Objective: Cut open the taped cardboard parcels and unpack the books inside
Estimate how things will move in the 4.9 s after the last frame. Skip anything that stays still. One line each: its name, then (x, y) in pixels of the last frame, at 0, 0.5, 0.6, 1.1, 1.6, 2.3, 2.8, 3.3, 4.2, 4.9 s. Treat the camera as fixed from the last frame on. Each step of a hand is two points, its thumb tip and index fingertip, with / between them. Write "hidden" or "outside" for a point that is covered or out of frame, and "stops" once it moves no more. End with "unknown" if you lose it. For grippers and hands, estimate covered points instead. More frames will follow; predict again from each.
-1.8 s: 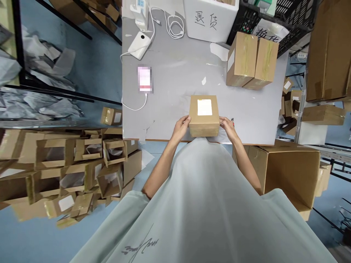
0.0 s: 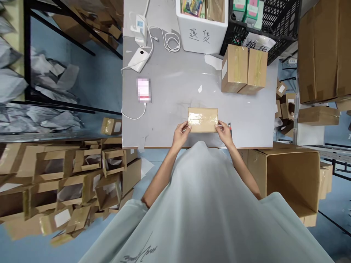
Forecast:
taped cardboard parcel with white label: (203, 121) (203, 120) (202, 120) (202, 117) (202, 122) (195, 117) (204, 115) (209, 116) (214, 119) (199, 121)
left hand: (191, 125)/(189, 122) (186, 115)/(188, 115) (187, 112)/(191, 114) (187, 119)/(191, 123) (190, 114)/(187, 110) (179, 126)/(178, 124) (192, 126)/(194, 128) (200, 123)/(198, 119) (196, 126)/(195, 123) (182, 128)/(182, 125)
right hand: (215, 124)/(215, 120) (218, 114)/(213, 116) (216, 114)/(212, 115) (212, 124)/(215, 128) (209, 135)/(213, 136) (209, 125)/(211, 119) (218, 124)/(220, 120) (215, 125)/(217, 119) (228, 126)/(231, 121) (213, 128)/(212, 123)

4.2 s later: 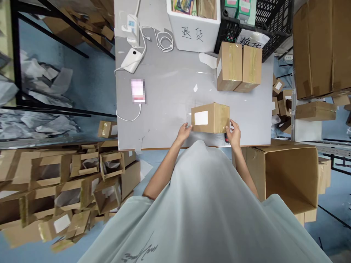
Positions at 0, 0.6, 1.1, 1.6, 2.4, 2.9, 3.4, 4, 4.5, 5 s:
taped cardboard parcel with white label: (211, 118) (195, 121) (193, 124) (194, 119) (192, 128) (192, 128) (192, 128) (192, 128) (198, 127) (197, 126)
cardboard parcel with yellow tape and side label: (230, 66) (230, 66) (230, 66) (230, 66) (230, 66) (229, 67) (249, 70) (247, 67) stops
cardboard parcel with yellow tape: (251, 68) (251, 68) (251, 68) (251, 68) (251, 68) (249, 71) (269, 73) (269, 66) stops
red and black utility knife: (227, 137) (227, 137) (227, 137) (227, 137) (227, 137) (227, 137) (227, 137) (227, 130) (220, 120) (203, 120)
left hand: (192, 125)/(191, 123) (178, 129)/(178, 125) (177, 122)/(174, 118) (172, 121)/(171, 122) (209, 92)/(203, 84) (223, 79)/(213, 77) (243, 84)/(238, 81) (168, 118)/(167, 114) (186, 127)/(178, 115) (183, 134)/(184, 120)
right hand: (225, 125)/(227, 119) (209, 127)/(209, 122) (210, 122)/(211, 119) (213, 122)/(211, 124) (246, 88)/(254, 89) (246, 84)/(246, 85) (265, 84)/(263, 90) (222, 134)/(225, 133) (221, 122)/(221, 124) (203, 122)/(210, 124)

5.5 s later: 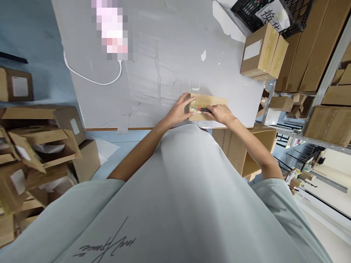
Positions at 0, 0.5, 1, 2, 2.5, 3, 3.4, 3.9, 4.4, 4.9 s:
taped cardboard parcel with white label: (207, 107) (207, 107) (206, 107) (193, 105) (212, 108) (218, 110) stops
red and black utility knife: (205, 110) (202, 108) (235, 112) (225, 104) (240, 103) (239, 106) (230, 116) (220, 118) (217, 118) (219, 126)
left hand: (198, 114)/(195, 98) (197, 114)/(194, 97) (197, 113)/(192, 96) (175, 107)/(165, 94) (201, 105)/(197, 101) (208, 103)/(209, 99) (209, 103)/(210, 99) (208, 103)/(210, 99) (212, 102)/(210, 99) (209, 104)/(209, 101)
right hand: (202, 113)/(207, 112) (202, 109)/(205, 109) (231, 113)/(233, 112) (219, 100)/(212, 107) (235, 103)/(229, 101) (236, 106)/(233, 103) (226, 117)/(224, 114) (217, 121)/(215, 112) (215, 122)/(216, 114) (216, 131)/(215, 122)

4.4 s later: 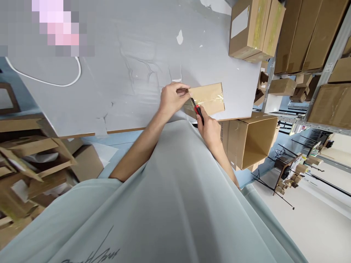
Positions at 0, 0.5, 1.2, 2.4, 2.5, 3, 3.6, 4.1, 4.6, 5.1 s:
red and black utility knife: (198, 112) (200, 122) (198, 122) (195, 116) (194, 113) (200, 121) (224, 112) (220, 106) (220, 112) (219, 112)
left hand: (193, 94)/(191, 90) (190, 96)/(190, 92) (188, 97)/(188, 93) (191, 96)/(188, 93) (191, 95)/(188, 93) (190, 96)/(187, 93) (218, 110)/(219, 105) (216, 116)/(217, 104) (216, 116)/(217, 106) (220, 116)/(219, 106)
right hand: (199, 117)/(200, 106) (201, 126)/(201, 117) (201, 127)/(199, 118) (198, 120)/(197, 111) (197, 120)/(197, 110) (203, 127)/(201, 117) (225, 115)/(225, 105) (218, 114)/(223, 100) (220, 120)/(223, 108) (220, 118)/(223, 107)

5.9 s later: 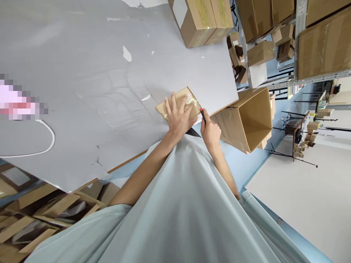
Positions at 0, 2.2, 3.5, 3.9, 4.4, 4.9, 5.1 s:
taped cardboard parcel with white label: (178, 107) (168, 108) (166, 108) (166, 108) (166, 107) (173, 113) (174, 113)
red and black utility knife: (202, 115) (193, 95) (161, 113) (159, 113) (154, 115) (189, 112) (189, 112)
left hand: (201, 116)/(196, 105) (153, 125)/(147, 122) (153, 125)/(153, 124) stops
right hand: (204, 121)/(205, 108) (188, 99)/(190, 105) (166, 115)/(159, 111) (165, 114)/(156, 110) (164, 114)/(154, 114) (200, 111)/(189, 109) (196, 114)/(187, 109)

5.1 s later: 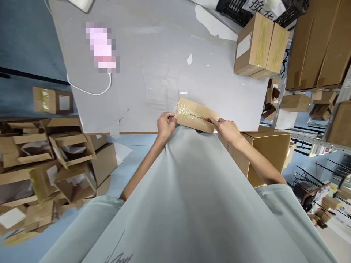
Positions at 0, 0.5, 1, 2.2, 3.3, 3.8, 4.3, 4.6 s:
taped cardboard parcel with white label: (197, 115) (197, 113) (199, 118) (190, 118) (190, 117) (190, 114) (192, 118) (190, 118)
red and black utility knife: (210, 121) (187, 113) (212, 125) (206, 111) (198, 115) (197, 113) (221, 118) (214, 122)
right hand: (215, 125)/(209, 118) (197, 119)/(188, 111) (215, 130)/(210, 123) (204, 115)/(204, 113) (202, 120)/(203, 115) (203, 117)/(203, 111) (214, 120)/(215, 123) (205, 126)/(211, 128)

